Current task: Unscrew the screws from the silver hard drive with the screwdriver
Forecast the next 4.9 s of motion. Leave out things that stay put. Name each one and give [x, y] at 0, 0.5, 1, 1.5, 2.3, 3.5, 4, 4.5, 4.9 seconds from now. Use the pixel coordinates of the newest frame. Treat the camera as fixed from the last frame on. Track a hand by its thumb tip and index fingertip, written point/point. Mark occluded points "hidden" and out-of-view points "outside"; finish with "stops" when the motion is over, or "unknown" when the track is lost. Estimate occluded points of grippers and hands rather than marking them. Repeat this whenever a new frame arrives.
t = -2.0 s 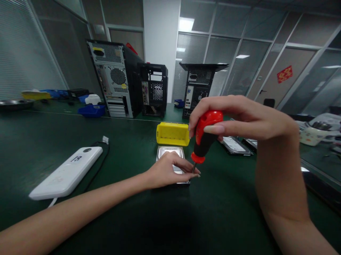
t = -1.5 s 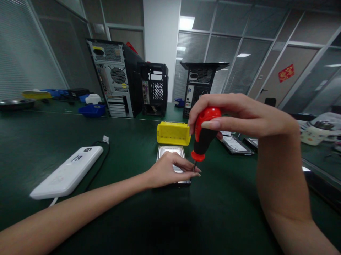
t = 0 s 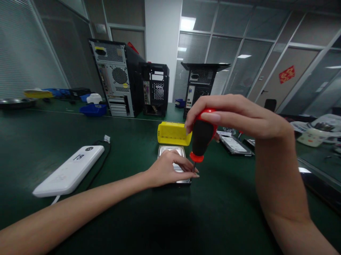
red and black screwdriver: [200, 142] [200, 141] [199, 141] [201, 142] [205, 144] [202, 142] [202, 139] [198, 142] [204, 135]
right hand: [205, 118]/[189, 129] [197, 126]/[188, 127] [203, 121]/[184, 127] [198, 134]/[189, 130] [207, 136]/[195, 130] [199, 137]/[192, 129] [196, 127]/[189, 128] [195, 138]/[184, 129] [204, 124]/[193, 119]

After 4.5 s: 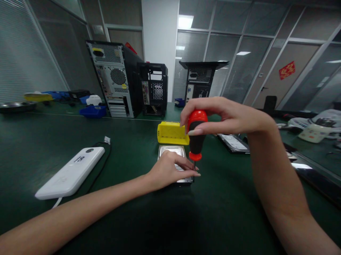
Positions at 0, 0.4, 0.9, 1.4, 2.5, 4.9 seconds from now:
red and black screwdriver: [197, 142] [202, 134] [286, 77] [268, 87] [262, 92] [247, 100]
left hand: [200, 178]/[199, 175] [200, 173]/[199, 169] [186, 197]/[193, 196] [187, 195]/[190, 194] [172, 189]/[178, 190] [191, 181]/[192, 181]
right hand: [193, 137]/[182, 129] [201, 123]/[191, 119] [272, 45]/[246, 60] [286, 38]/[268, 52] [270, 52]/[255, 64] [244, 64]/[237, 75]

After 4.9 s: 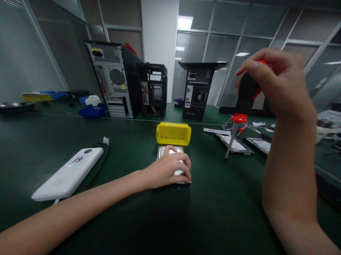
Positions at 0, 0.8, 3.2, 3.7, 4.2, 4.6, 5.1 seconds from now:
red and black screwdriver: [245, 101] [211, 133] [250, 118] [223, 112] [203, 120] [197, 124] [193, 127]
left hand: [189, 182]/[190, 182] [192, 189]/[195, 182] [212, 193]/[206, 194] [186, 170]/[187, 170] [189, 178]/[190, 179] [190, 179]/[187, 180] [190, 181]/[188, 180]
right hand: [242, 65]/[235, 76] [213, 119]/[206, 118] [239, 90]/[229, 92] [221, 76]/[213, 81] [197, 86]/[191, 89] [188, 96]/[184, 96] [183, 101]/[180, 101]

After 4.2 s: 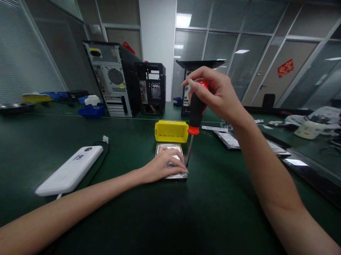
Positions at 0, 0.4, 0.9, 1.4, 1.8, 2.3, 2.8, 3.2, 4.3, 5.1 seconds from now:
red and black screwdriver: [196, 116] [191, 120] [188, 123] [187, 125] [185, 126] [187, 125] [186, 128] [184, 127] [207, 135] [216, 127]
right hand: [189, 84]/[185, 87] [181, 93]/[178, 93] [177, 98]/[174, 98] [175, 100]/[173, 102] [172, 104]/[170, 105] [174, 102]/[173, 105] [172, 105]/[171, 107] [171, 105]/[171, 107] [196, 142]/[200, 137] [204, 134]/[203, 129]

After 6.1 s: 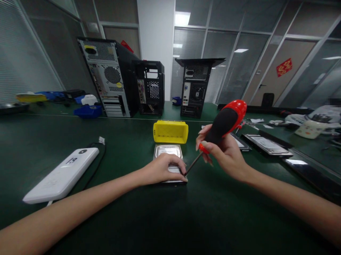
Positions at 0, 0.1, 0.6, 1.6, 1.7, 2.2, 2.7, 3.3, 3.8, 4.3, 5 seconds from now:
red and black screwdriver: [217, 131] [218, 132] [219, 130] [216, 134] [215, 133] [210, 134] stops
left hand: [187, 182]/[185, 177] [187, 182]/[186, 177] [187, 183]/[185, 177] [189, 182]/[187, 178] [189, 182]/[187, 178] [190, 183]/[187, 179] [187, 182]/[187, 178] [183, 182]/[188, 178] [186, 186]/[189, 181] [190, 187]/[189, 182] [191, 186]/[189, 184]
right hand: [202, 145]/[201, 135] [203, 145]/[201, 134] [204, 144]/[201, 133] [200, 147]/[199, 138] [199, 147]/[198, 137] [195, 148]/[193, 136] [196, 145]/[195, 135] [197, 147]/[195, 135] [196, 146]/[195, 134] stops

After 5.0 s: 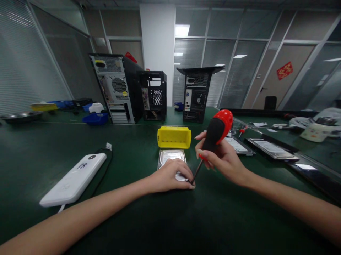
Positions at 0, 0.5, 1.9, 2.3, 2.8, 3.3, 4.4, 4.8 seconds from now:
red and black screwdriver: [213, 139] hidden [206, 142] stops
left hand: [196, 190]/[194, 188] [194, 190]/[193, 188] [196, 191]/[196, 190] [199, 191]/[200, 171] [198, 192]/[198, 175] [196, 191]/[198, 173] [196, 194]/[200, 172] [196, 191]/[199, 170]

